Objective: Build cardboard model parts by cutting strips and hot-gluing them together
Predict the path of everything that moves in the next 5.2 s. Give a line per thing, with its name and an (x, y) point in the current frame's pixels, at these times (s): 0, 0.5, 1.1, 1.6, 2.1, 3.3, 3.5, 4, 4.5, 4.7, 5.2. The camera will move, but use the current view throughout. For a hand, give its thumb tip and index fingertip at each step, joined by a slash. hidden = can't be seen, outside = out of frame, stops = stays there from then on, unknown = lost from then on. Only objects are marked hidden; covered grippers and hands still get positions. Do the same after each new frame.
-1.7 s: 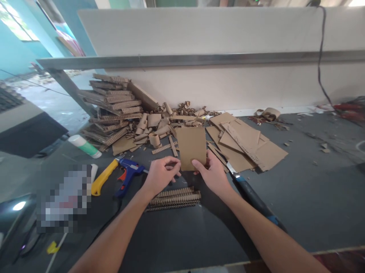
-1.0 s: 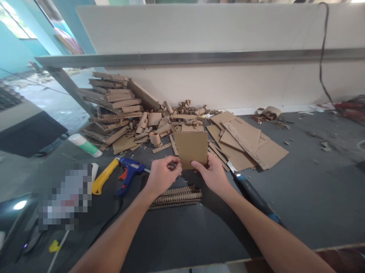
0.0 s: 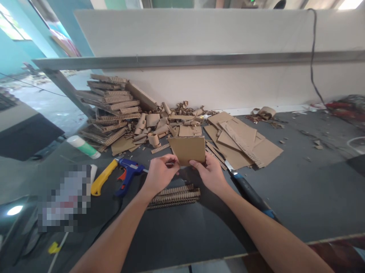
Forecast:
flat rectangular cardboard piece: (189, 151) (190, 150) (196, 145) (193, 148) (192, 149) (194, 146) (196, 146) (205, 141) (198, 144) (197, 145) (197, 148)
left hand: (178, 164)/(180, 166) (178, 160)/(177, 163) (182, 163)/(182, 165) (179, 164)/(181, 164) (178, 164)/(179, 165) (181, 164)/(181, 167) (181, 164)/(181, 166) (176, 157)/(177, 160) (182, 164)/(182, 166) stops
right hand: (191, 160)/(189, 154) (193, 158)/(193, 154) (194, 157)/(195, 153) (193, 159)/(193, 154) (192, 160)/(192, 156) (193, 159)/(195, 155) (194, 158)/(196, 155) (199, 155)/(203, 155) (195, 157)/(198, 155) stops

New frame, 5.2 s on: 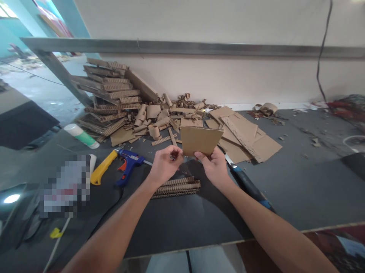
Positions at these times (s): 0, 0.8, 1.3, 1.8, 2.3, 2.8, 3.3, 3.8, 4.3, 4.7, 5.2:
flat rectangular cardboard piece: (200, 141) (195, 143) (201, 138) (204, 137) (193, 149) (200, 146) (191, 153) (183, 172) (187, 164) (183, 179) (180, 182)
bunch of corrugated cardboard strips: (176, 187) (176, 187) (176, 178) (165, 148) (156, 143) (143, 138) (141, 137) (152, 139) (161, 145) (170, 150) (170, 150)
left hand: (184, 155)/(182, 158) (171, 151)/(173, 150) (177, 185)/(184, 174) (164, 153)/(164, 148) (157, 151)/(155, 142) (147, 143)/(146, 137) (146, 140)/(144, 136) (153, 143)/(152, 139) (162, 148)/(162, 142) (165, 157)/(173, 146) (170, 155)/(169, 141)
right hand: (196, 152)/(198, 150) (193, 152)/(197, 145) (199, 148)/(205, 140) (206, 144)/(211, 133) (196, 156)/(198, 138) (206, 150)/(204, 134) (199, 158)/(193, 142) (195, 167)/(185, 152) (193, 163)/(189, 147) (188, 176)/(197, 175) (181, 192)/(182, 171)

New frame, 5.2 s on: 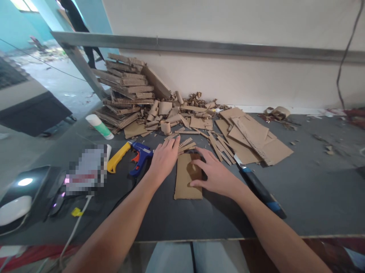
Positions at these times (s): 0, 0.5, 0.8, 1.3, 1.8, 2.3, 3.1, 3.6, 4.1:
flat rectangular cardboard piece: (189, 177) (190, 184) (184, 184) (181, 184) (181, 183) (181, 183) (182, 183) (189, 176) (190, 175)
blue hot glue gun: (141, 152) (141, 152) (141, 152) (140, 150) (136, 146) (175, 149) (219, 141) (220, 138) (210, 136)
single narrow cardboard strip: hidden hidden hidden (145, 152) (143, 158) (182, 161) (183, 169) (188, 163) (181, 168)
left hand: (180, 150)/(180, 137) (185, 150)/(179, 130) (186, 150)/(186, 140) (147, 157)/(138, 163) (141, 162)/(131, 165) (179, 168)/(171, 168) (179, 183)/(180, 166) (187, 182)/(182, 165) (187, 182)/(184, 164)
right hand: (190, 185)/(191, 166) (193, 173)/(202, 159) (192, 173)/(195, 156) (195, 168)/(193, 166) (194, 167)/(192, 168) (193, 168)/(188, 164) (222, 138)/(206, 145) (210, 146)/(215, 148) (215, 149)/(211, 146)

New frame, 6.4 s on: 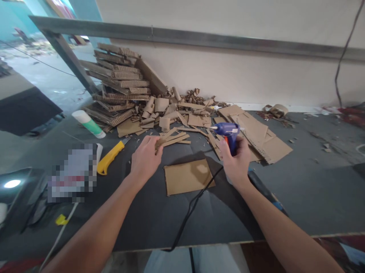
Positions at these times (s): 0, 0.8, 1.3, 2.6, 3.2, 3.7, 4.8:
blue hot glue gun: (228, 133) (192, 154) (195, 151) (204, 145) stops
single narrow cardboard strip: (160, 141) (164, 133) (161, 133) (163, 136) (165, 134) (169, 141) (168, 141)
left hand: (162, 146)/(161, 141) (167, 141)/(164, 143) (165, 140)/(161, 140) (166, 141)/(162, 140) (166, 141)/(161, 140) (170, 144)/(168, 143) (170, 144)/(168, 143)
right hand: (222, 142)/(225, 138) (195, 162)/(197, 152) (198, 159)/(201, 150) (202, 152)/(212, 154) (205, 150)/(214, 153) (204, 152)/(212, 153) (203, 152)/(210, 153)

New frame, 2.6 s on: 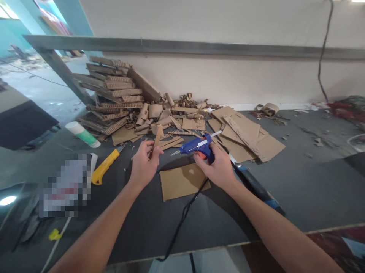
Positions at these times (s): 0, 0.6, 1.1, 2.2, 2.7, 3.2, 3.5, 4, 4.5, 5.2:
flat rectangular cardboard piece: (184, 182) (184, 182) (184, 182) (184, 182) (184, 182) (184, 182) (184, 182) (186, 180) (186, 178) (193, 174)
blue hot glue gun: (198, 148) (201, 145) (199, 146) (199, 146) (199, 147) (199, 146) (201, 146) (204, 144) (209, 142) (210, 140)
single narrow cardboard strip: (157, 142) (159, 140) (163, 146) (163, 147) (163, 146) (163, 146) (163, 144) (176, 155) (174, 159) (174, 162)
left hand: (160, 146)/(156, 146) (160, 146)/(156, 146) (164, 149)/(162, 148) (164, 150)/(162, 148) (164, 150)/(163, 148) (163, 150)/(161, 149) (163, 150)/(160, 145) (172, 186)/(173, 156) (172, 188)/(174, 157) (173, 182)/(175, 162)
right hand: (196, 155)/(206, 156) (199, 154)/(208, 155) (198, 155)/(206, 156) (197, 156)/(205, 155) (197, 155)/(204, 155) (197, 155)/(205, 155) (199, 153)/(206, 153) (201, 149)/(207, 151) (205, 148)/(212, 149) (206, 147)/(213, 150)

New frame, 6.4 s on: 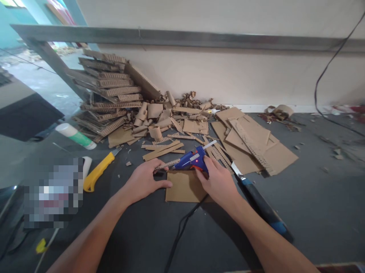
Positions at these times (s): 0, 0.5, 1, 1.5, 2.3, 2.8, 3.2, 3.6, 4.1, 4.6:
blue hot glue gun: (193, 160) (192, 160) (191, 160) (193, 160) (196, 159) (198, 159) (200, 159) (206, 159) (218, 159) (232, 159)
right hand: (199, 168)/(200, 159) (199, 167)/(200, 159) (198, 168)/(198, 158) (201, 168)/(201, 158) (205, 168)/(204, 160) (206, 168)/(206, 159) (209, 168)/(208, 158) (215, 169)/(214, 159) (225, 169)/(226, 160) (235, 168)/(241, 159)

